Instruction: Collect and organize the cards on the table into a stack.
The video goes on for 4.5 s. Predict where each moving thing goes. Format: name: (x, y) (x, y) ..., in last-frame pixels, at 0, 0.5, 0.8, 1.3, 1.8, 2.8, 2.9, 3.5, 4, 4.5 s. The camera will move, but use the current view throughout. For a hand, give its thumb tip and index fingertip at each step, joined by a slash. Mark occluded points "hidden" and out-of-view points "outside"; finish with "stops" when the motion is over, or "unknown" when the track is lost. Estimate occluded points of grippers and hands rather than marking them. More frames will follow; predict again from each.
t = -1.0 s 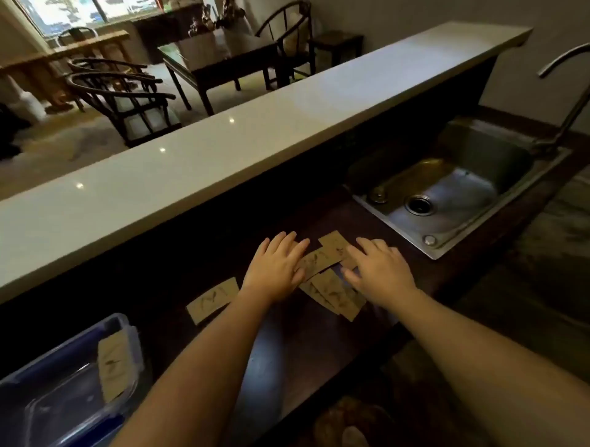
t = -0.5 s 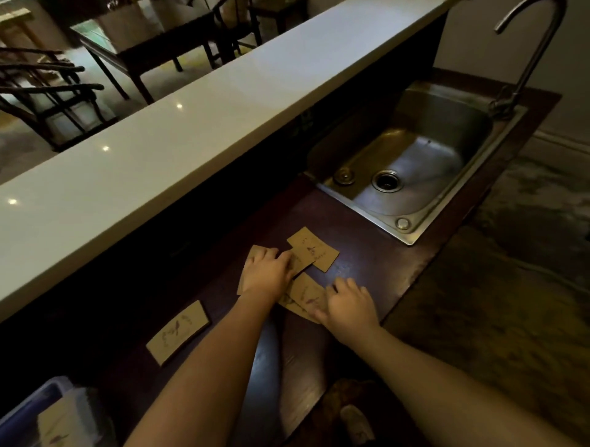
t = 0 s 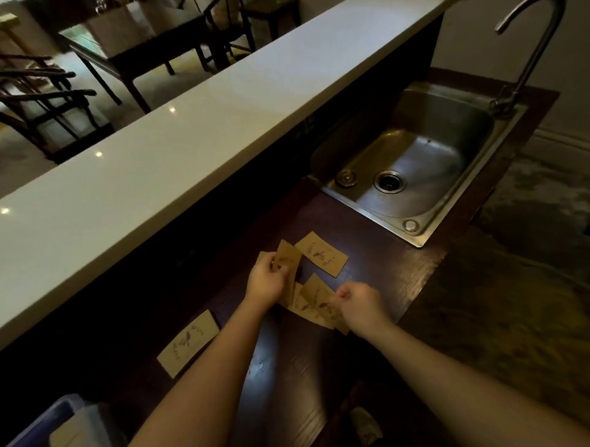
bunch of brown printed cards: (287, 270) (264, 346) (239, 370) (236, 382) (250, 380) (220, 383) (216, 391) (194, 415) (196, 414) (200, 430)
brown printed card: (308, 311) (308, 311) (296, 301) (286, 313) hidden hidden hidden hidden hidden hidden
brown printed card: (264, 261) (264, 261) (264, 261) (264, 261) (264, 261) (264, 261) (264, 261) (258, 274) (200, 392) hidden
left hand: (285, 267)/(287, 258) (260, 336)/(271, 328) (232, 363)/(238, 351) (217, 370)/(232, 362) (243, 369)/(247, 358) (202, 367)/(217, 358) (210, 378)/(212, 367) (181, 404)/(187, 392) (164, 397)/(195, 378) (200, 425)/(207, 393)
right hand: (330, 298)/(334, 302) (263, 343)/(277, 343) (285, 312)/(297, 302) (291, 307)/(297, 310) (259, 337)/(274, 342) (230, 375)/(232, 383) (224, 374)/(234, 381) (259, 285)/(277, 273) (217, 389)/(212, 379) (195, 418)/(186, 386)

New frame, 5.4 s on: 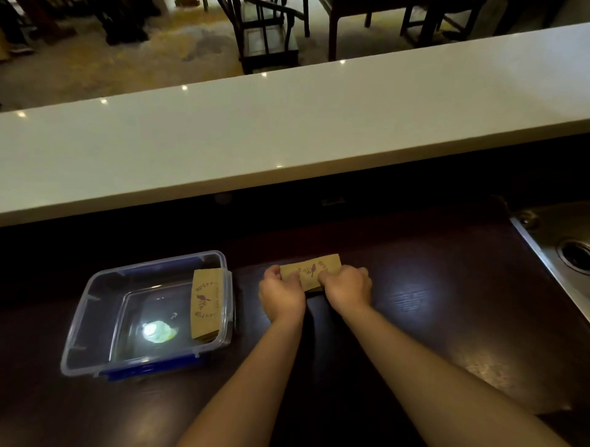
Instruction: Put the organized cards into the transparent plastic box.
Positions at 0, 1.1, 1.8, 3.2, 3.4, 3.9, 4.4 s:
bunch of brown printed cards: (311, 273) (321, 317) (327, 306) (166, 313) (177, 312) (179, 313) (170, 317)
left hand: (292, 270)/(277, 267) (309, 333)/(303, 295) (312, 333)/(305, 309) (165, 311)/(167, 304) (176, 308)/(176, 304) (184, 308)/(180, 300) (166, 294)/(160, 273)
right hand: (323, 272)/(334, 278) (338, 334)/(344, 292) (343, 315)/(348, 284) (220, 301)/(229, 284) (221, 302)/(231, 284) (222, 302)/(234, 285) (230, 271)/(244, 260)

